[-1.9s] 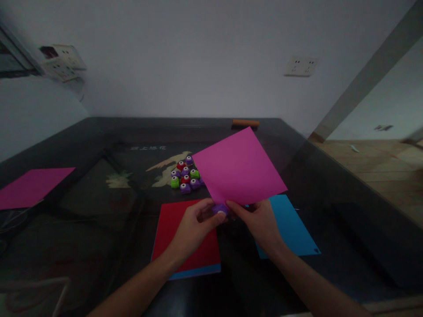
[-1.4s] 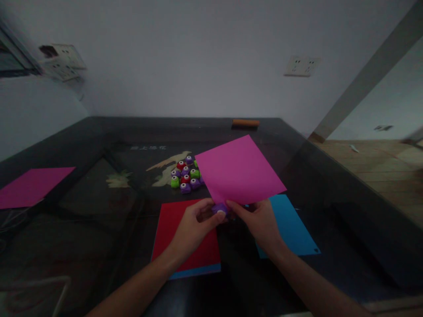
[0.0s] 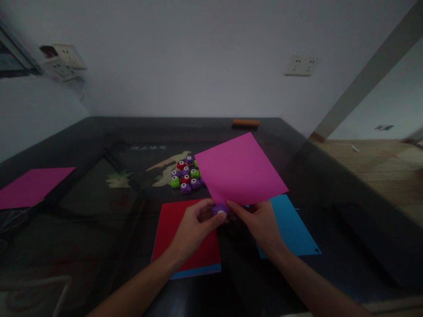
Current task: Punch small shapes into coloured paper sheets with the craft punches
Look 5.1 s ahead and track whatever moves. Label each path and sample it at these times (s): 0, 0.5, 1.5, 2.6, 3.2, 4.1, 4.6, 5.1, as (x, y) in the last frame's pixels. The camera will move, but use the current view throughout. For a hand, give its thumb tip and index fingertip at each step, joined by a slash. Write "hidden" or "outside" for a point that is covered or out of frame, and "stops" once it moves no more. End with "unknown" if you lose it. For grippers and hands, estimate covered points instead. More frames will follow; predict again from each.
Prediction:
pink paper sheet: (241, 171) (243, 170) (257, 166) (268, 170) (294, 152) (310, 147) (306, 150) (298, 151)
purple craft punch: (220, 210) (221, 210) (227, 217) (225, 212) (226, 205) (250, 174) (251, 173) hidden
left hand: (226, 213)/(227, 205) (228, 213)/(226, 205) (232, 228)/(231, 200) (227, 215)/(227, 199) (230, 208)/(231, 197) (253, 175)/(251, 168) (253, 174)/(251, 168) unknown
right hand: (227, 201)/(229, 200) (229, 201)/(230, 199) (243, 189)/(245, 194) (271, 184)/(270, 188) (293, 176)/(291, 172) (311, 171)/(303, 168) (311, 172)/(302, 168) (309, 175)/(299, 171)

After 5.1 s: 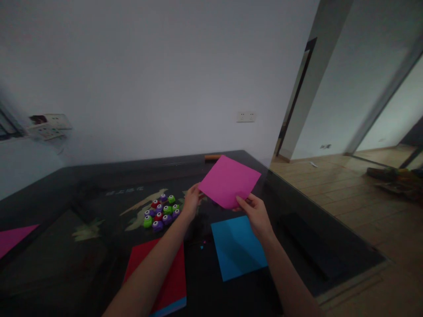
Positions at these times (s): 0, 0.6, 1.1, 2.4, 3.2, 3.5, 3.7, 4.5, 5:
pink paper sheet: (229, 181) (211, 202) (234, 227) (238, 244) (238, 244) (238, 246) (238, 246) (230, 244) (230, 244)
right hand: (236, 197)/(234, 195) (229, 203)/(228, 202) (249, 218)/(249, 210) (253, 233)/(252, 225) (254, 234)/(252, 224) (254, 234)/(252, 224) (254, 234)/(252, 227) (229, 222)/(227, 223) (169, 255)/(174, 230)

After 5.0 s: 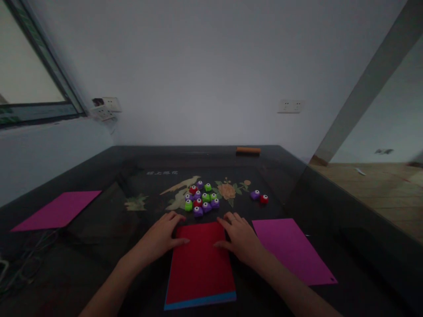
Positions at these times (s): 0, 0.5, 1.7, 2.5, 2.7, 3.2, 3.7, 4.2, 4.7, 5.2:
red paper sheet: (200, 260) (200, 260) (199, 247) (209, 210) (207, 215) (202, 210) (182, 194) (184, 195) (185, 195) (192, 200)
purple craft punch: (215, 204) (215, 204) (215, 204) (215, 204) (215, 204) (215, 204) (215, 204) (216, 203) (229, 207) (246, 213)
left hand: (188, 237)/(187, 222) (186, 240)/(190, 225) (185, 212)/(183, 216) (200, 231)/(197, 248) (201, 238)/(200, 240) (197, 224)/(192, 236) (190, 213)/(191, 218) (190, 212)/(193, 221) (191, 214)/(193, 221) (198, 217)/(200, 228)
right hand: (215, 243)/(217, 219) (215, 244)/(217, 219) (219, 222)/(222, 225) (228, 208)/(226, 209) (226, 213)/(224, 211) (229, 208)/(226, 214) (224, 211)/(223, 209) (213, 204)/(216, 199) unknown

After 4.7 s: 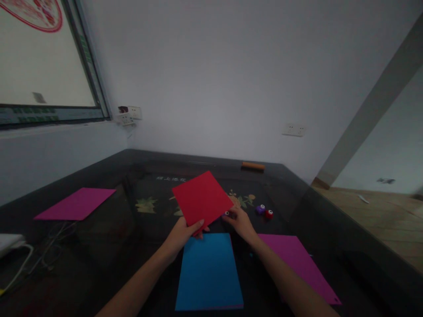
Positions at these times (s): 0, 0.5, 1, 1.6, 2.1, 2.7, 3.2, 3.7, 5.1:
red paper sheet: (202, 200) (207, 205) (217, 209) (217, 210) (218, 209) (219, 210) (220, 214) (222, 216) (223, 218)
purple craft punch: (237, 217) (255, 223) (261, 229) stops
left hand: (206, 218)/(206, 226) (212, 222)/(212, 233) (229, 231)/(227, 244) (228, 234)/(227, 244) (228, 235)/(226, 253) (228, 235)/(226, 252) (229, 239)/(228, 252) (230, 240)/(229, 251) (231, 240)/(229, 255)

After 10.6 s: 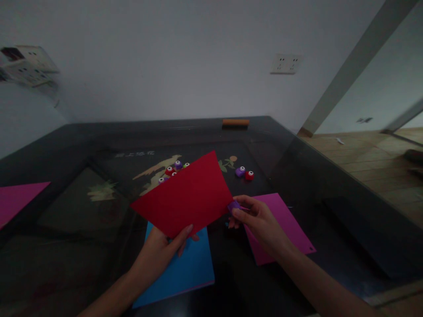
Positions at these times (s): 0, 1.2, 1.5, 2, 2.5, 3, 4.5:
red paper sheet: (186, 196) (175, 188) (173, 188) (174, 187) (174, 187) (179, 190) (188, 194)
purple craft punch: (234, 206) (234, 204) (237, 204) (231, 213) (235, 210) (241, 196) (257, 169)
left hand: (193, 224)/(194, 238) (187, 218)/(186, 234) (186, 215)/(186, 231) (186, 216)/(187, 231) (185, 215)/(187, 230) (185, 218)/(186, 238) (189, 225)/(188, 248)
right hand: (230, 209)/(228, 203) (234, 201)/(227, 198) (239, 193)/(226, 203) (230, 208)/(226, 218) (233, 202)/(227, 210) (236, 201)/(233, 192) (259, 169)/(260, 167)

